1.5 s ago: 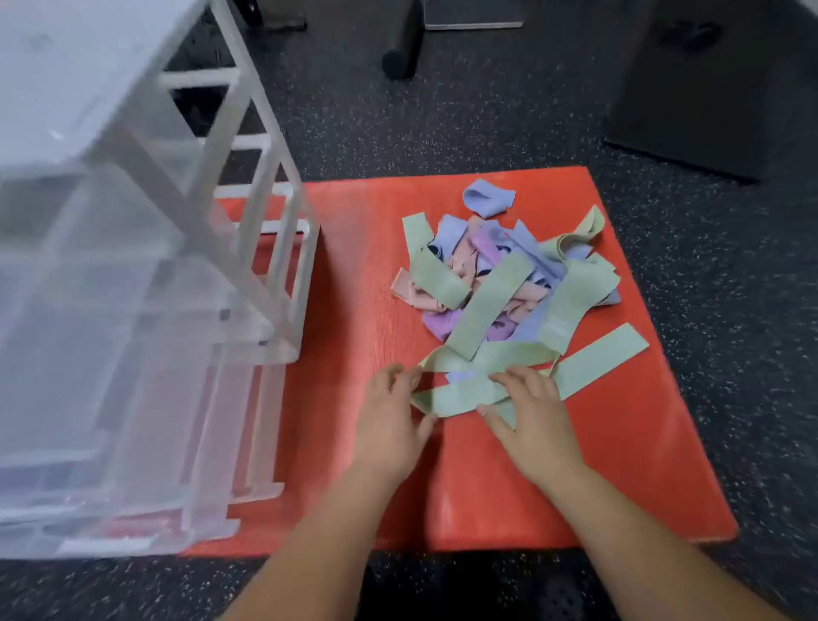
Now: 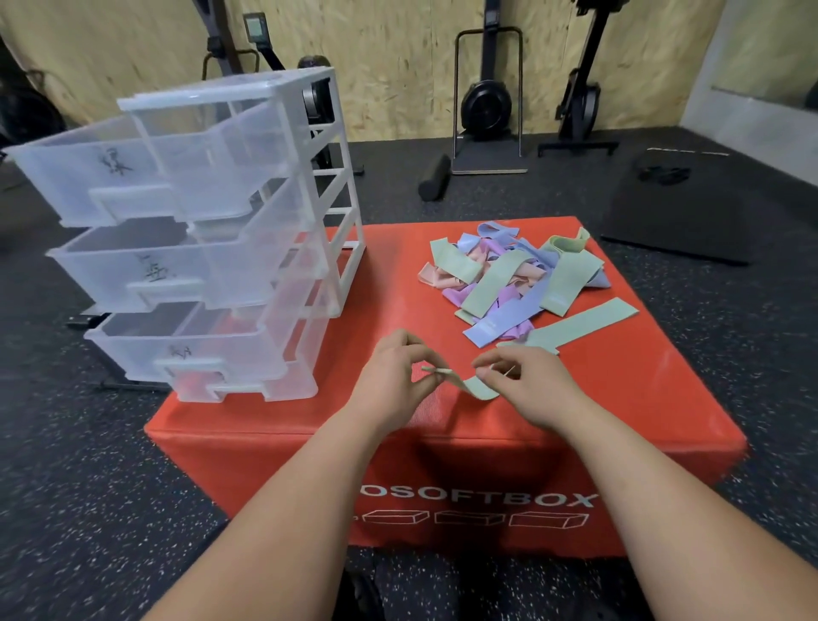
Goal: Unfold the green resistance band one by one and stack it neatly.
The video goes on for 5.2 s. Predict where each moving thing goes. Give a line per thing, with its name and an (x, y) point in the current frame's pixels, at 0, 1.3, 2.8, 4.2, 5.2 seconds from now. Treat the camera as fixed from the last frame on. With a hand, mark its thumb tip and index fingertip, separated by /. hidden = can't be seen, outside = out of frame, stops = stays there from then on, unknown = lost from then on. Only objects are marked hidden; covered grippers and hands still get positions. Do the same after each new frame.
green resistance band: (476, 387) (498, 408) (514, 397) (519, 405) (519, 405)
green resistance band: (575, 328) (575, 328) (575, 328) (529, 333) (521, 314)
left hand: (442, 377)/(446, 369) (501, 375)/(498, 376) (430, 383)/(429, 368) (482, 340)/(482, 319) (503, 342)/(492, 339)
right hand: (478, 373)/(474, 371) (522, 331)/(524, 300) (592, 399)/(598, 380) (525, 315)/(522, 319) (562, 274)/(567, 262)

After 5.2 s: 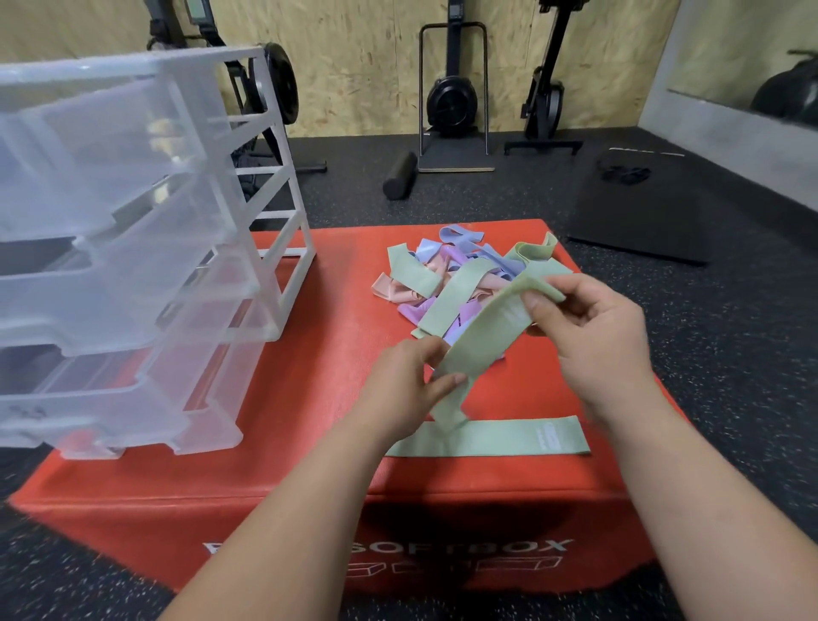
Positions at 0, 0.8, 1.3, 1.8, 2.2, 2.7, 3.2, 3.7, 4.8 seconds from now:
green resistance band: (483, 339) (478, 412) (476, 432) (477, 434) (480, 434) (486, 438) stops
green resistance band: (547, 269) (547, 269) (547, 269) (547, 269) (547, 269) (547, 269) (547, 269) (530, 281) (501, 363)
left hand: (461, 376)/(448, 373) (370, 414)/(377, 398) (369, 416)/(376, 401) (383, 444)/(388, 400) (380, 457)/(391, 412) (423, 429)/(421, 386) (432, 381)/(434, 355) (429, 376)/(430, 356) (486, 353)/(491, 332)
right hand: (527, 299)/(532, 286) (572, 403)/(577, 403) (569, 428)/(583, 423) (575, 462)/(563, 411) (578, 461)/(561, 423) (551, 428)/(546, 396) (521, 339)/(531, 322) (533, 307)/(529, 312) (505, 357)/(500, 330)

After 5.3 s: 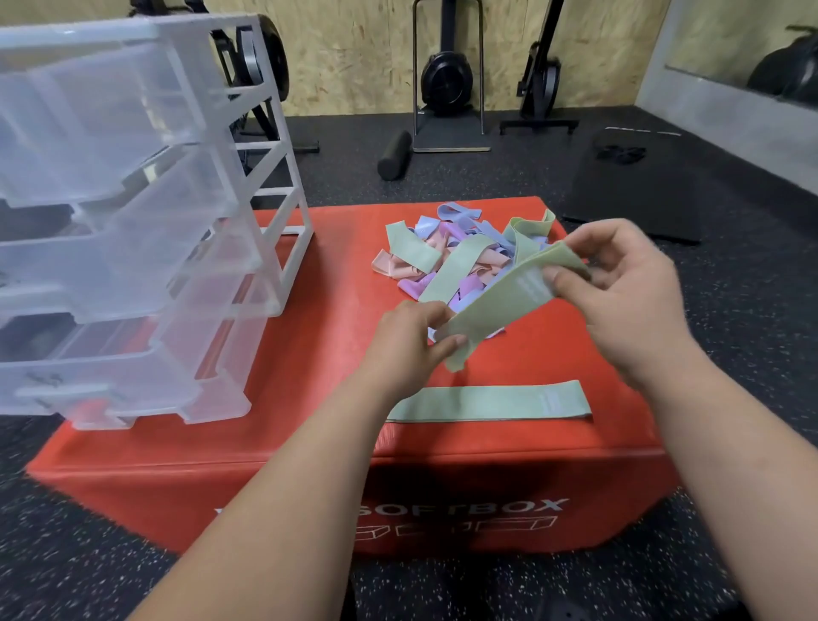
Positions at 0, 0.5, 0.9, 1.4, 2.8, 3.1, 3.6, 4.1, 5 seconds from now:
green resistance band: (505, 301) (486, 366) (481, 397) (478, 402) (485, 407) stops
green resistance band: (455, 269) (455, 269) (455, 269) (455, 269) (455, 269) (456, 267) (473, 266) (498, 307) (487, 300)
left hand: (457, 339)/(448, 339) (388, 378)/(390, 370) (378, 385)/(384, 373) (384, 386)/(387, 367) (396, 345)/(390, 335) (393, 344)/(390, 334) (399, 336)/(396, 323) (439, 323)/(435, 302) (458, 338)/(452, 338)
right hand: (549, 273)/(567, 248) (582, 359)/(591, 336) (571, 387)/(574, 367) (565, 403)/(566, 373) (434, 310)/(443, 296) (441, 301)/(443, 302) (494, 276)/(485, 281) (522, 280)/(506, 281) (539, 248)/(535, 238)

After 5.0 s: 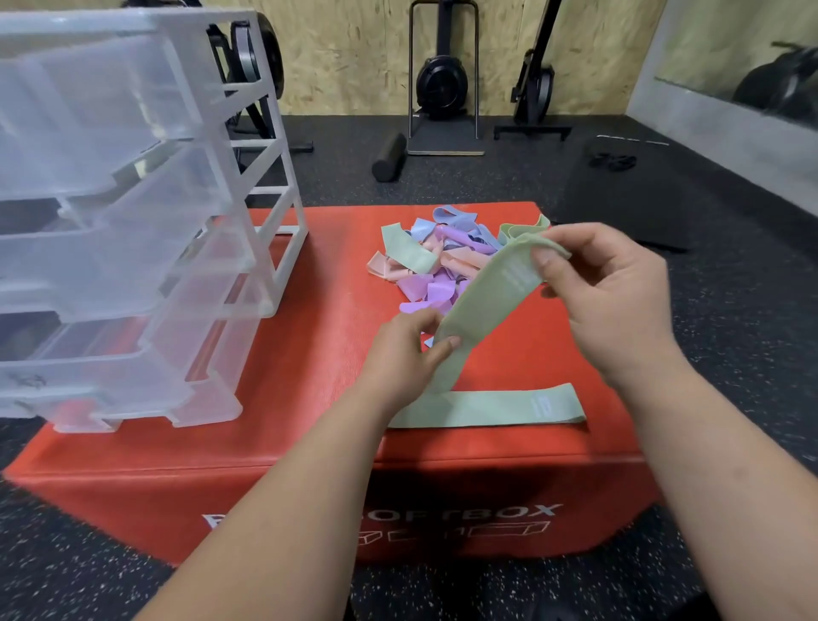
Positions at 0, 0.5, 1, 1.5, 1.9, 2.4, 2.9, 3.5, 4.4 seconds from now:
green resistance band: (486, 305) (490, 347) (473, 403) (472, 404) (472, 403) (473, 405) (473, 414) stops
green resistance band: (408, 250) (408, 250) (408, 250) (408, 250) (408, 250) (408, 250) (408, 250) (404, 249) (422, 272)
left hand: (455, 342)/(449, 342) (393, 361)/(397, 354) (375, 387)/(378, 378) (381, 391)/(382, 373) (380, 429)/(391, 379) (397, 425)/(394, 376) (409, 348)/(399, 324) (393, 338)/(388, 318) (397, 333)/(398, 316)
right hand: (540, 254)/(536, 244) (590, 334)/(593, 332) (564, 389)/(570, 374) (560, 402)/(566, 377) (569, 430)/(547, 388) (556, 432)/(542, 384) (489, 346)/(488, 322) (426, 269)/(421, 252) (481, 284)/(474, 281)

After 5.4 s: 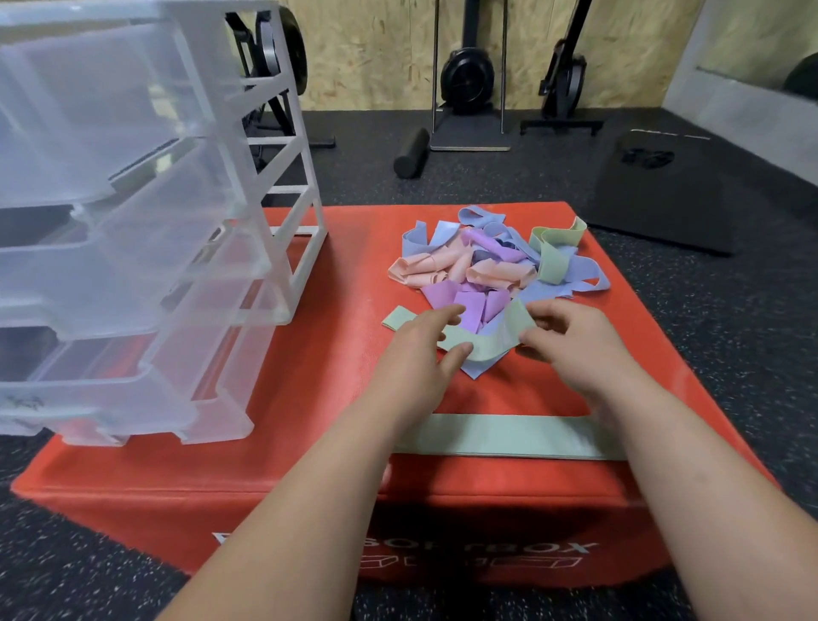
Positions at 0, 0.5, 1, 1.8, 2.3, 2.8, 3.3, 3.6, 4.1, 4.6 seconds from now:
green resistance band: (483, 343) (470, 327) (506, 333) (506, 435) (508, 434) (502, 432) (511, 437) stops
green resistance band: (555, 246) (555, 246) (555, 246) (555, 246) (555, 246) (555, 246) (555, 246) (555, 246) (554, 241) (587, 304)
left hand: (467, 347)/(461, 310) (465, 344)/(452, 342) (405, 355)/(397, 352) (391, 409)/(397, 403) (404, 461)/(417, 397) (400, 455)/(406, 406) (454, 408)/(446, 358) (455, 363)/(447, 327) (458, 336)/(445, 293) (480, 355)/(473, 323)
right hand: (519, 333)/(511, 320) (501, 314)/(499, 305) (615, 310)/(619, 304) (623, 429)/(617, 406) (619, 477)/(590, 414) (605, 468)/(579, 419) (566, 395)/(568, 357) (534, 331)/(547, 295) (538, 289)/(550, 279) (610, 325)/(616, 305)

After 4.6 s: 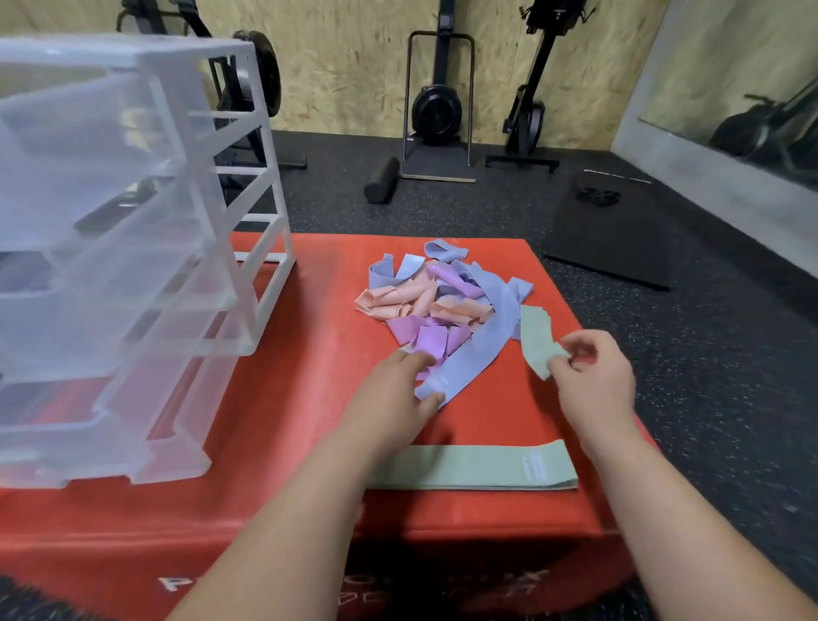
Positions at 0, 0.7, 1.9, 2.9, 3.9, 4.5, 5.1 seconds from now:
green resistance band: (538, 341) (537, 355) (512, 363) (460, 460) (462, 462) (448, 468) (448, 468)
left hand: (440, 390)/(434, 359) (470, 403)/(468, 370) (426, 387)/(425, 381) (357, 435)/(359, 431) (373, 494)/(376, 434) (408, 444)/(396, 391) (391, 370)/(382, 338)
right hand: (556, 363)/(561, 345) (569, 373)/(558, 346) (584, 348)/(586, 338) (552, 451)/(553, 429) (553, 499)/(529, 444) (514, 458)/(507, 411) (391, 355)/(393, 340)

